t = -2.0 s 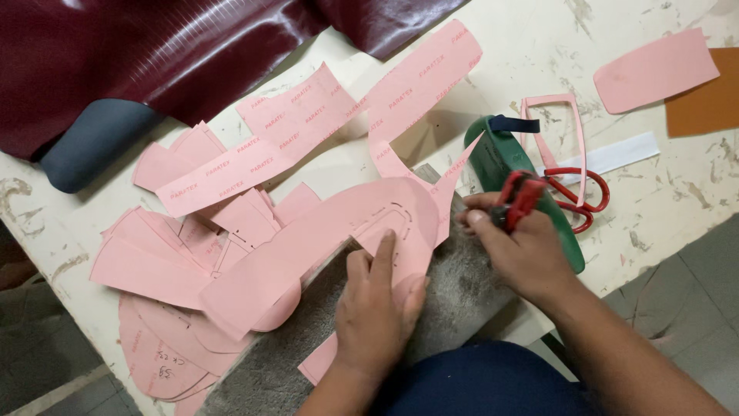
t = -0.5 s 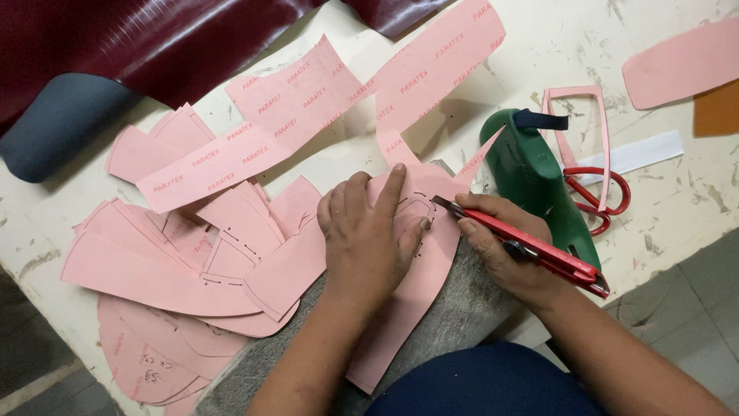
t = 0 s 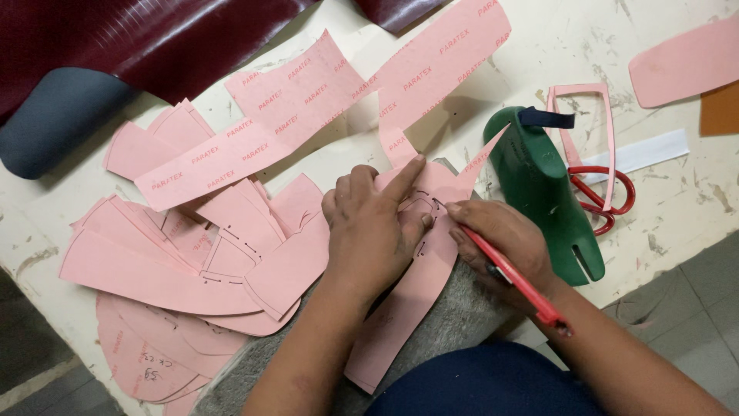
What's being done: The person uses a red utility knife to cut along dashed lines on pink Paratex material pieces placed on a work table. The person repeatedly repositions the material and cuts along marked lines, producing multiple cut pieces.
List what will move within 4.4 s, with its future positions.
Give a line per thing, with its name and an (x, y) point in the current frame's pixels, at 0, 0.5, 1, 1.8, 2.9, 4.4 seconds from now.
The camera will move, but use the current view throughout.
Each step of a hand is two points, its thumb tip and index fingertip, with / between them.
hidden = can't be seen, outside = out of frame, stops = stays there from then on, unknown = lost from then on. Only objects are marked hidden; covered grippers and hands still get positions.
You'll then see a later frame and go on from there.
red utility knife: (508, 269) (507, 269) (508, 267) (515, 259) (506, 261) (528, 230)
U-shaped pink pattern piece: (402, 231) (401, 234) (402, 233) (406, 230) (409, 230) (426, 222)
left hand: (427, 223)/(416, 162) (426, 208)/(418, 160) (424, 208)/(414, 163) (420, 201)/(406, 160) (418, 198)/(403, 156) (423, 188)/(411, 146)
right hand: (455, 232)/(456, 210) (456, 234)/(455, 206) (460, 230)/(460, 209) (462, 228)/(462, 207) (461, 227)/(463, 206) (469, 209)/(459, 183)

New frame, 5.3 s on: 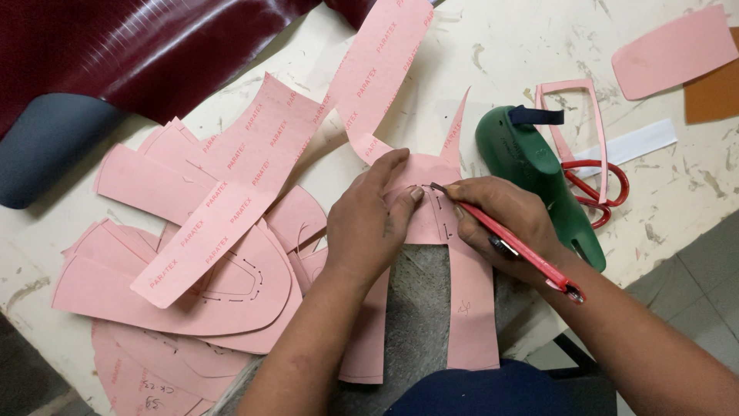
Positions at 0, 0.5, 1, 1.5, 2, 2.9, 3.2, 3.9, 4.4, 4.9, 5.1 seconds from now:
red utility knife: (513, 243) (509, 246) (509, 246) (513, 246) (509, 247) (543, 239) (539, 231) (531, 213) (530, 214) (531, 212) (524, 227)
left hand: (416, 194)/(402, 153) (416, 191)/(401, 154) (416, 193)/(402, 155) (417, 193)/(399, 156) (412, 190)/(399, 166) (405, 184)/(387, 165) (411, 181)/(398, 155) stops
right hand: (459, 214)/(457, 189) (458, 218)/(457, 192) (455, 213)/(458, 193) (455, 217)/(453, 196) (459, 219)/(457, 200) (476, 216)/(470, 193) (472, 213)/(468, 187) (465, 207)/(454, 185) (461, 208)/(449, 188) (462, 207)/(452, 187) (465, 219)/(446, 191)

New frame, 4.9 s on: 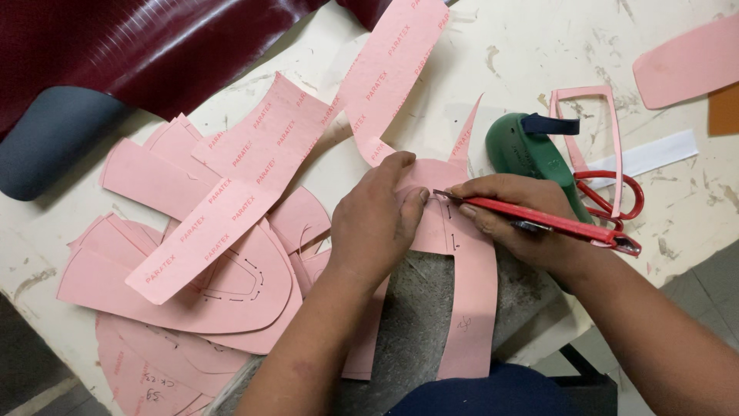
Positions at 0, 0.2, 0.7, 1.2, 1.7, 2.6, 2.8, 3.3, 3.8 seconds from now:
red utility knife: (540, 221) (533, 236) (533, 236) (535, 238) (536, 241) (537, 241) (534, 243) (530, 251) (519, 262)
right hand: (469, 213)/(460, 191) (472, 226)/(454, 197) (473, 219)/(456, 195) (473, 221)/(458, 196) (474, 226)/(458, 200) (476, 227)/(461, 201) (476, 223)/(461, 196) (471, 226)/(466, 200) (464, 226)/(467, 206)

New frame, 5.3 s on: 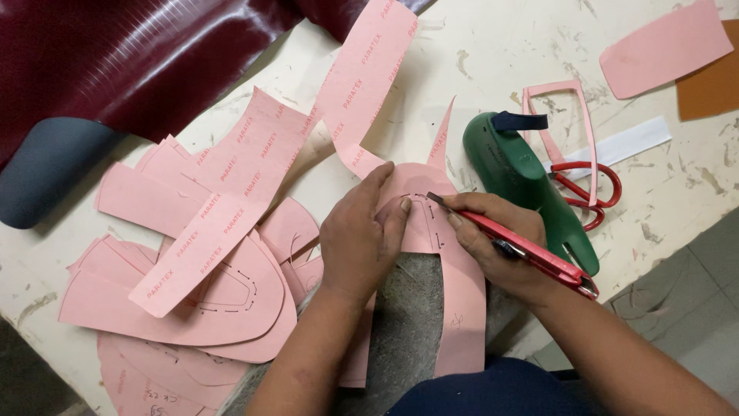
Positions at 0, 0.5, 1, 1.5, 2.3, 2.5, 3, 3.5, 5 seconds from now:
red utility knife: (517, 245) (519, 245) (506, 253) (512, 249) (621, 349) (551, 336) (615, 254) (657, 207) (539, 243)
U-shaped pink pattern piece: (417, 236) (417, 237) (419, 237) (413, 235) (409, 251) (419, 228) (458, 232) (459, 251) (413, 237)
left hand: (404, 199)/(387, 165) (403, 202)/(387, 169) (407, 201)/(390, 169) (399, 209)/(390, 186) (369, 253)/(355, 212) (384, 268)/(352, 226) (403, 300)/(405, 259) (450, 322)/(463, 286) (392, 287)/(396, 257)
right hand: (458, 224)/(451, 200) (458, 224)/(452, 203) (452, 223)/(451, 202) (450, 228)/(444, 205) (561, 307)/(554, 284) (513, 351)/(493, 333) (548, 259)/(532, 264) (562, 217)/(547, 218) (496, 267)/(487, 265)

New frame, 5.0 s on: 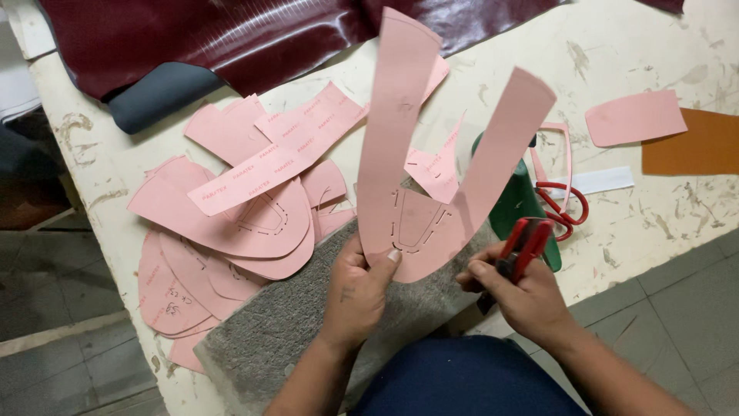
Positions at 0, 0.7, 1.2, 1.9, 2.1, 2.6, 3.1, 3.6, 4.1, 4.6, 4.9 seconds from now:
red utility knife: (520, 254) (593, 278) (541, 287) (500, 192) (508, 212) (637, 262) (511, 231) (507, 239) (522, 251) (501, 240) (500, 240)
U-shaped pink pattern piece: (419, 217) (383, 213) (409, 217) (320, 235) (313, 227) (401, 206) (411, 211) (408, 201) (420, 218) stops
long pink Paratex offcut: (365, 111) (365, 111) (365, 111) (367, 103) (380, 113) (396, 92) stops
left hand: (394, 252)/(402, 233) (355, 180)/(353, 172) (412, 182)/(406, 172) (300, 191)/(305, 180) (277, 178)/(279, 168) (390, 163)/(388, 152) (415, 185)/(405, 163) (403, 168)/(394, 148) (417, 192)/(403, 161) stops
right hand: (481, 268)/(474, 267) (533, 260)/(529, 233) (492, 270)/(488, 251) (470, 178)/(450, 180) (465, 210)/(445, 207) (608, 229)/(575, 213) (465, 210)/(462, 190) (463, 219)/(460, 200) (475, 229)/(470, 211) (457, 219)/(456, 200) (454, 218)/(456, 199)

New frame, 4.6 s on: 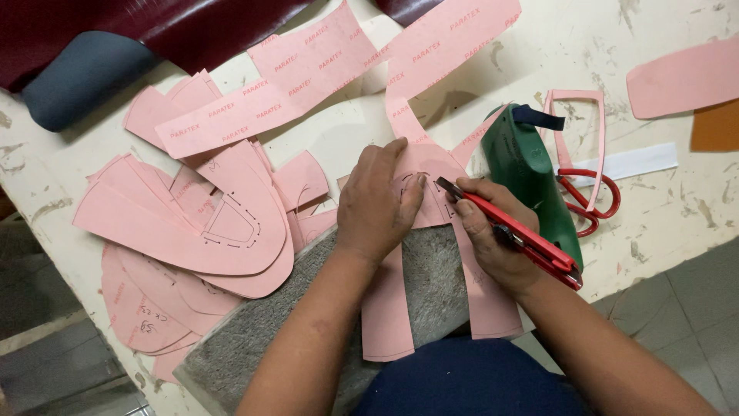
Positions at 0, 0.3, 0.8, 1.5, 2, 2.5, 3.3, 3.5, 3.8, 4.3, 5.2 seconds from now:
red utility knife: (514, 231) (512, 232) (491, 249) (493, 252) (494, 256) (493, 257) (490, 261) (490, 262) (492, 267) (514, 247) (491, 253)
right hand: (463, 207)/(461, 183) (459, 206)/(461, 183) (452, 211)/(456, 192) (455, 211)/(459, 194) (457, 212)/(461, 196) (456, 215)/(460, 197) (458, 218)/(461, 201) (458, 219)/(460, 203) (458, 223)/(462, 204) (466, 213)/(468, 191) (453, 213)/(458, 195)

